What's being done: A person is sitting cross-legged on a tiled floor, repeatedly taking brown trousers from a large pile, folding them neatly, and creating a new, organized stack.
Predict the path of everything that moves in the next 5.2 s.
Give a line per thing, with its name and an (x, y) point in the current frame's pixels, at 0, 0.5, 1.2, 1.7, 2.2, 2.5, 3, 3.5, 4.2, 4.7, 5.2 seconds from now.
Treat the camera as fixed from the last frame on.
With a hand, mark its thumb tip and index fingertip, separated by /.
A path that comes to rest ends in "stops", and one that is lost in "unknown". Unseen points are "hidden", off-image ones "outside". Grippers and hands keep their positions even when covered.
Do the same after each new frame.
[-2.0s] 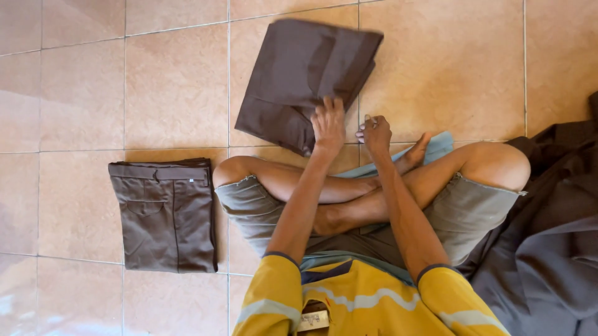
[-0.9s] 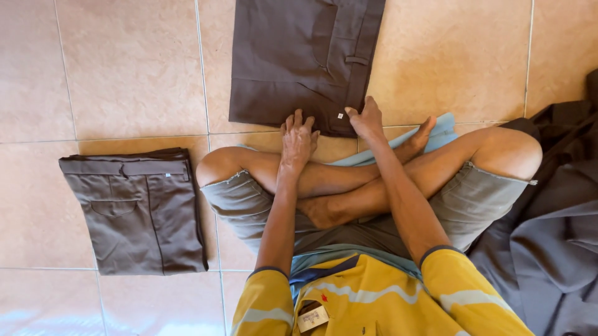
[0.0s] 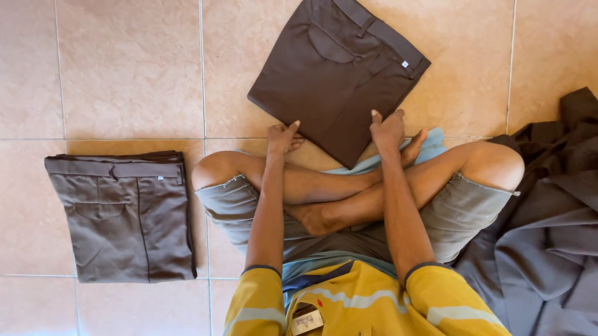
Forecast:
folded brown trousers: (338, 78) (339, 76) (349, 75) (333, 83) (308, 63) (305, 80) (304, 83) (319, 82) (320, 80) (321, 80) (329, 79)
left hand: (303, 124)/(298, 131) (263, 116)/(259, 120) (280, 124)/(267, 120) (305, 131)/(290, 136) (287, 115)/(268, 100) (292, 110)/(275, 101) (305, 118)/(269, 100) (306, 101)/(275, 84) (299, 92)/(266, 77) (298, 98)/(267, 82) (270, 110)/(261, 110)
right hand: (377, 112)/(403, 108) (387, 116)/(397, 115) (403, 119)/(409, 114) (369, 133)/(381, 123) (382, 94)/(389, 92) (356, 127)/(368, 125) (352, 112)/(366, 107) (313, 124)/(321, 93) (378, 98)/(388, 98) stops

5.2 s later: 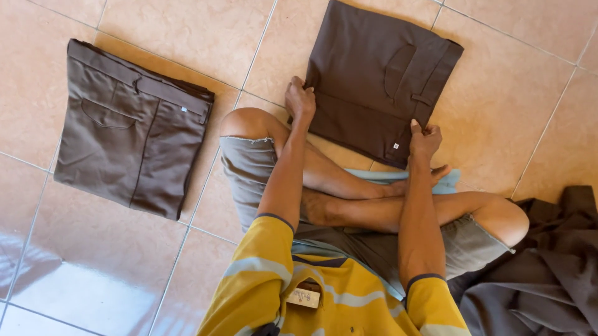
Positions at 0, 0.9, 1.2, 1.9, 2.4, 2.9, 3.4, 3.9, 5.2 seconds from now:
folded brown trousers: (378, 84) (374, 87) (374, 85) (376, 85) (371, 85) (375, 89) (346, 80) (115, 94) (127, 123)
left hand: (311, 89)/(302, 86) (355, 106)/(325, 74) (357, 110)/(325, 73) (357, 113)/(327, 74) (312, 89)/(297, 80) (319, 91)/(304, 81) (280, 87)/(270, 83) (53, 159)/(42, 166) (148, 120)/(103, 126)
right hand: (415, 121)/(422, 127) (389, 161)/(387, 162) (374, 160)/(388, 143) (400, 126)/(412, 118) (412, 121)/(423, 125) (422, 119)/(429, 124) (416, 82)/(418, 88) (175, 35)/(178, 33) (238, 60)/(252, 20)

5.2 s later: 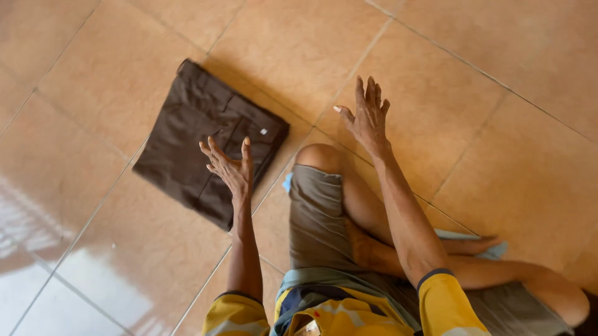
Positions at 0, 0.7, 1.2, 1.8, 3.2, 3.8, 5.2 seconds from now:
brown trousers: hidden outside outside outside outside (545, 191) (497, 179)
left hand: (252, 140)/(214, 138) outside outside outside (488, 123)/(495, 118) (517, 192)/(480, 194) (410, 151)/(406, 131)
right hand: (341, 107)/(363, 78) outside outside outside (577, 220)/(596, 209) (504, 232)/(511, 216) (420, 221)/(423, 209)

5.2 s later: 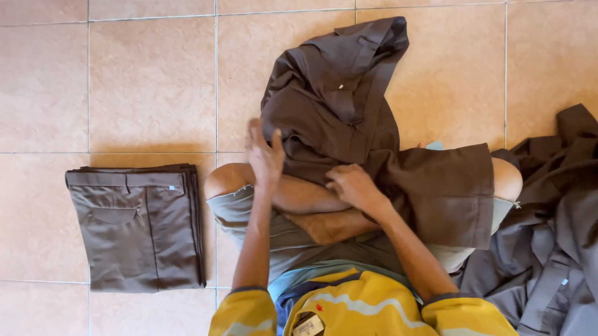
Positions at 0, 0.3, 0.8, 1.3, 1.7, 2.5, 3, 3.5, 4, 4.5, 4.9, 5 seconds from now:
brown trousers: (341, 121) (336, 118) (314, 107) (322, 114) (330, 116) (309, 128) (308, 123) (319, 125) (316, 116) (308, 122) (299, 116) (306, 118)
left hand: (281, 134)/(265, 121) (347, 181)/(354, 164) (272, 126)/(270, 115) (337, 169)/(332, 155) (347, 142)/(334, 103) (263, 124)/(264, 125) (243, 78)/(245, 77) (320, 108)/(316, 102) (328, 121)/(335, 114) (237, 109)/(233, 113) (200, 117)/(197, 122) (200, 130)/(196, 134)
right hand: (331, 184)/(327, 172) (344, 139)/(355, 108) (337, 132)/(346, 129) (359, 119)/(362, 116) (378, 136)/(380, 119) (362, 170)/(353, 138) (363, 144)/(356, 140) (346, 146)/(343, 142) (342, 127)/(343, 122) (314, 174)/(325, 152) (401, 121)/(403, 106) (396, 129)/(403, 102)

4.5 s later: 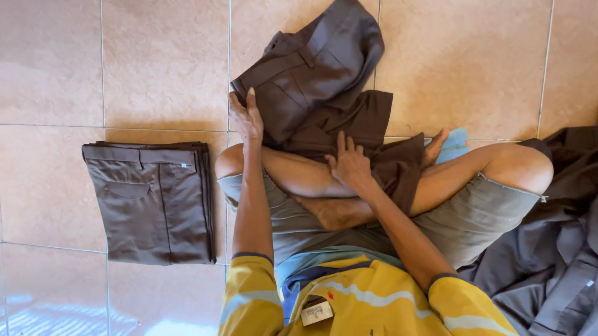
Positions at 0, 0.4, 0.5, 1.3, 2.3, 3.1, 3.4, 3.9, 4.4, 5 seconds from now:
brown trousers: (322, 103) (314, 96) (322, 98) (361, 81) (371, 60) (366, 73) (366, 72) (369, 78) (366, 79) (375, 76)
left hand: (250, 87)/(245, 92) (212, 95)/(209, 100) (212, 109)/(208, 113) (207, 108)/(205, 111) (214, 106)/(206, 112) (206, 107)/(204, 112) (204, 108)/(202, 114) (203, 110)/(202, 117) (203, 110)/(202, 119) (297, 105)/(263, 85)
right hand: (327, 157)/(340, 135) (423, 104)/(426, 88) (417, 113)/(427, 84) (389, 133)/(404, 96) (392, 102)/(395, 89) (398, 96)/(405, 87) (358, 119)/(359, 116) (368, 120)/(363, 116) (379, 109)/(372, 107) (370, 108)/(365, 107)

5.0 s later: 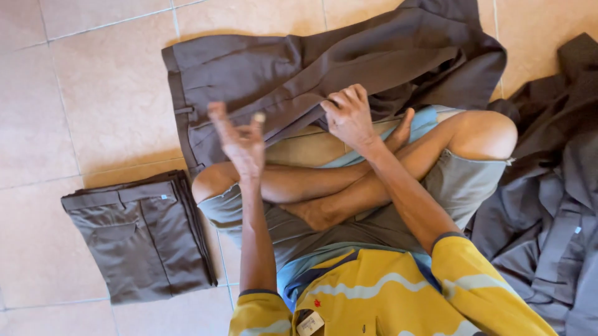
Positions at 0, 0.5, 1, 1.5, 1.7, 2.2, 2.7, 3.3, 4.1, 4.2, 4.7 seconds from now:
brown trousers: (327, 75) (310, 74) (283, 86) (293, 86) (287, 82) (290, 80) (292, 80) (289, 87) (276, 69) (275, 71) (282, 75)
left hand: (256, 119)/(217, 107) (233, 93)/(237, 79) (188, 136)/(183, 123) (192, 138)/(187, 126) (188, 137)/(183, 126) (193, 135)/(188, 123) (193, 134)/(190, 125) (207, 122)/(207, 119) (196, 142)/(193, 133) (221, 122)/(220, 107) (259, 127)/(247, 112)
right hand: (330, 106)/(324, 107) (327, 89)/(330, 82) (382, 68)/(373, 55) (359, 83)/(370, 71) (358, 90)/(380, 90) (355, 96)/(371, 84) (411, 65)/(412, 49) (463, 30)/(463, 16) (390, 91)/(384, 71) (381, 92)/(379, 73) (405, 62)/(418, 60)

